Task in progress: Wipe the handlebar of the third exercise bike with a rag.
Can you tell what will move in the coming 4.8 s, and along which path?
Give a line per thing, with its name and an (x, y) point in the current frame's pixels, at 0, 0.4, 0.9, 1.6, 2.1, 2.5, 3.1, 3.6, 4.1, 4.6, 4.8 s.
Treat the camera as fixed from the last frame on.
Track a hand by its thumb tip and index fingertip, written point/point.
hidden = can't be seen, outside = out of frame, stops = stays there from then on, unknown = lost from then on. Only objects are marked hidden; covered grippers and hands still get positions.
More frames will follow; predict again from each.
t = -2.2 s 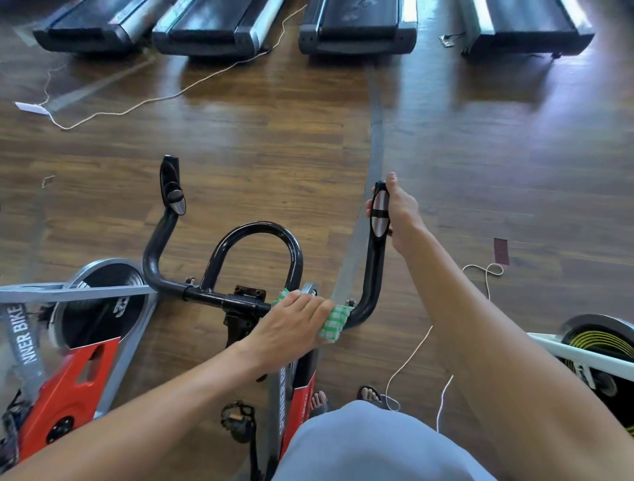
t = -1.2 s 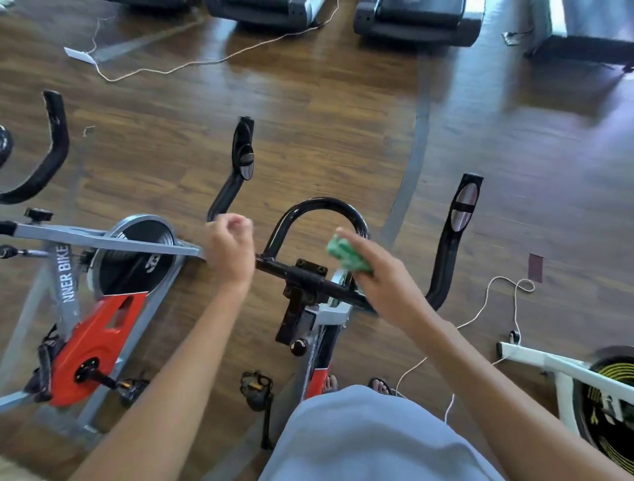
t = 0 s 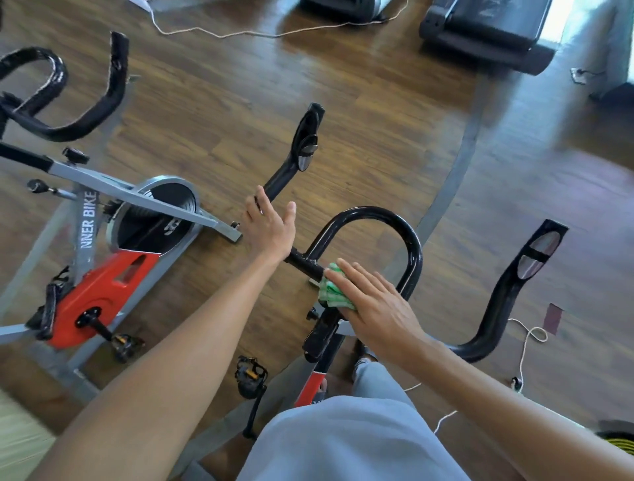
green checkered rag: (335, 289) (329, 276) (297, 272) (349, 197) (382, 231) (412, 260) (426, 258) (421, 258) (337, 201) (329, 243) (344, 225)
left hand: (289, 203)/(256, 187) (286, 199)/(256, 187) (283, 193)/(257, 186) (280, 193)/(255, 186) (274, 200)/(256, 188) (274, 199)/(256, 187) (275, 197)/(257, 187) (273, 197)/(256, 186) (258, 202)/(252, 195) (254, 204)/(251, 192) (253, 204)/(248, 193)
right hand: (340, 300)/(329, 264) (326, 281)/(325, 253) (305, 280)/(288, 241) (350, 193)/(358, 202) (354, 195)/(358, 203) (399, 261)/(428, 250) (423, 255)/(423, 260) (409, 241)/(427, 257) (295, 224)/(309, 238) (305, 249)/(329, 259) (318, 235)/(334, 244)

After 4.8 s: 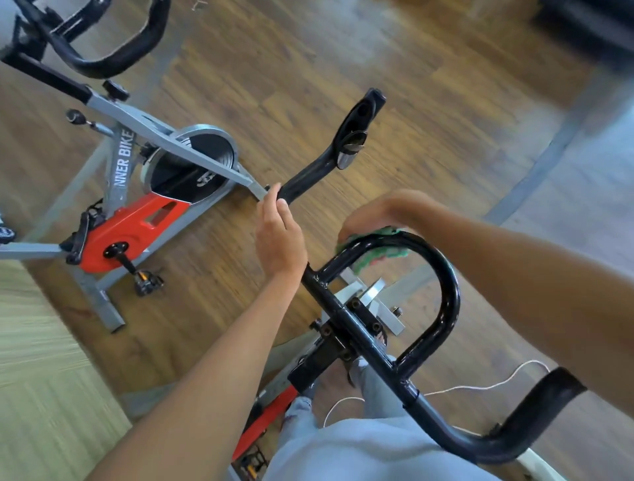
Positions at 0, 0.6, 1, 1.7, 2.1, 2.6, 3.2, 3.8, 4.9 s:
green checkered rag: (374, 249) (421, 336) (443, 355) (336, 312) (382, 306) (367, 301) (359, 288) (395, 302) (286, 285)
left hand: (274, 201)/(274, 184) (281, 203)/(276, 185) (284, 200)/(278, 184) (285, 200)/(279, 185) (287, 199)/(279, 185) (287, 199)/(280, 184) (288, 199)/(280, 184) (316, 219)/(305, 204) (257, 245)/(286, 260)
right hand: (341, 253)/(357, 267) (442, 320)/(422, 309) (435, 323)/(428, 328) (334, 320)/(342, 285) (372, 308)/(380, 309) (390, 314)/(381, 304) (363, 300)/(362, 295) (387, 289)/(386, 281) (382, 199)/(391, 216)

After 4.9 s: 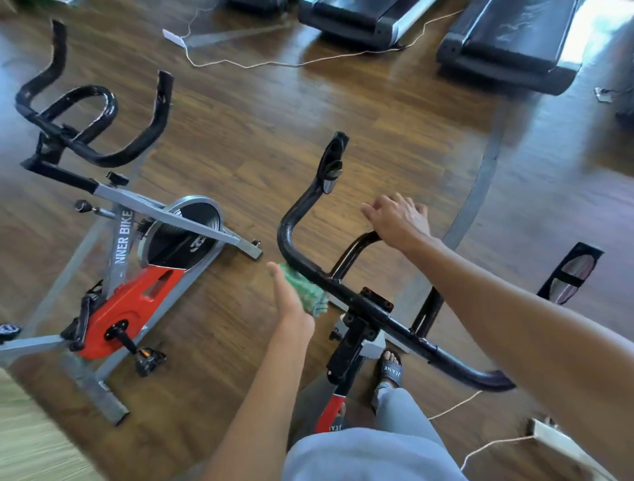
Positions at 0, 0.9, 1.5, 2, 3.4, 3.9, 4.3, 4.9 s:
green checkered rag: (305, 290) (319, 162) (342, 135) (333, 153) (281, 189) (360, 189) (390, 185) (347, 144)
oval handlebar pulse sensor: (332, 175) (332, 175) (354, 168) (346, 170) (340, 178) (340, 178) (340, 178) (318, 146)
left hand: (277, 258)/(299, 273) (316, 146)/(336, 186) (351, 138)/(334, 132) (346, 154)/(324, 145) (295, 185)/(269, 187) (357, 166)/(355, 163) (362, 186)/(333, 163) (313, 143)/(327, 138)
right hand: (364, 204)/(374, 217) (372, 204)/(381, 238) (376, 202)/(382, 235) (378, 204)/(384, 238) (373, 194)/(375, 210) (352, 165)/(330, 174) (395, 162)/(382, 166) (346, 130)/(349, 140)

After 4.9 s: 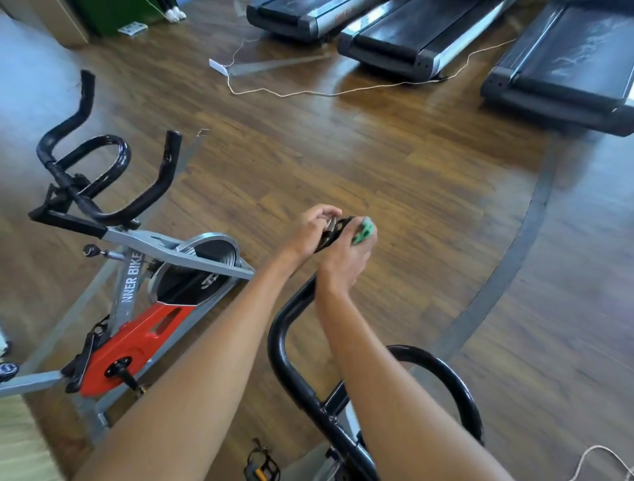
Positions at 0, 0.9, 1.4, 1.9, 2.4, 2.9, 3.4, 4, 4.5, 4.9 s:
green checkered rag: (363, 231) (290, 327) (284, 334) (308, 379) (342, 361) (490, 416) (460, 448) (431, 362) (442, 374) (452, 384)
oval handlebar pulse sensor: (329, 228) hidden hidden (319, 257) stops
left hand: (322, 227)/(340, 220) (353, 234)/(344, 219) (351, 232)/(344, 218) (290, 258)/(290, 261) (306, 279)/(302, 287) (358, 345)/(351, 338) (346, 332)/(340, 328) (327, 330)/(333, 337) (301, 324)/(309, 337) (310, 325)/(316, 346)
right hand: (361, 219)/(366, 224) (281, 323)/(293, 337) (274, 338)/(287, 346) (291, 387)/(326, 381) (321, 360)/(348, 373) (483, 406)/(473, 404) (445, 447)/(493, 417) (412, 352)/(447, 334) (324, 391)/(327, 372) (359, 348)/(367, 341)

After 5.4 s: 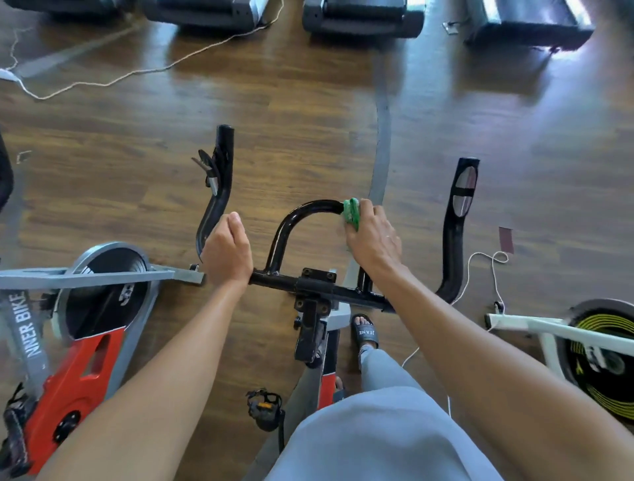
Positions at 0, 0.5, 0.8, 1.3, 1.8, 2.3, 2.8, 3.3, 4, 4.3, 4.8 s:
green checkered rag: (352, 212) (277, 283) (273, 281) (280, 227) (313, 292) (360, 296) (387, 306) (468, 240) (461, 224) (492, 257) (457, 205)
left hand: (229, 216)/(243, 237) (227, 215)/(244, 238) (223, 215)/(241, 238) (229, 216)/(244, 240) (245, 214)/(256, 241) (336, 242)/(340, 248) (368, 213)/(363, 237) (368, 217)/(368, 231) (369, 217)/(341, 220) (382, 225)/(361, 204) (475, 180)/(484, 190)
right hand: (347, 218)/(359, 201) (274, 297)/(264, 257) (276, 290)/(259, 257) (273, 232)/(274, 212) (325, 302)/(306, 272) (389, 314)/(350, 284) (396, 311)/(387, 287) (457, 237)/(456, 230) (481, 189)/(465, 191) (479, 228)/(480, 237) (461, 193)/(460, 193)

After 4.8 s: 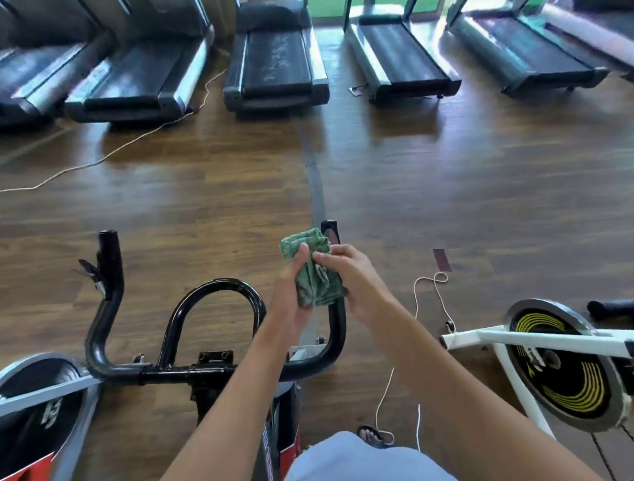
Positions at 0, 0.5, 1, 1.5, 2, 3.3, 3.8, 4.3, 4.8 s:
green checkered rag: (312, 268) (321, 234) (323, 221) (334, 290) (336, 321) (161, 246) (127, 265) (119, 292) (137, 365)
left hand: (314, 246)/(332, 250) (312, 207)/(342, 232) (314, 208)/(333, 223) (325, 258)/(333, 286) (355, 319)/(329, 333) (89, 260)/(67, 256) (104, 269)/(90, 257) stops
right hand: (311, 257)/(318, 255) (327, 221)/(325, 219) (323, 221)/(331, 204) (323, 223)/(328, 219) (327, 224)/(328, 220) (147, 243)/(147, 237) (119, 228)/(100, 253) (121, 256)/(88, 273) (114, 349)/(104, 350)

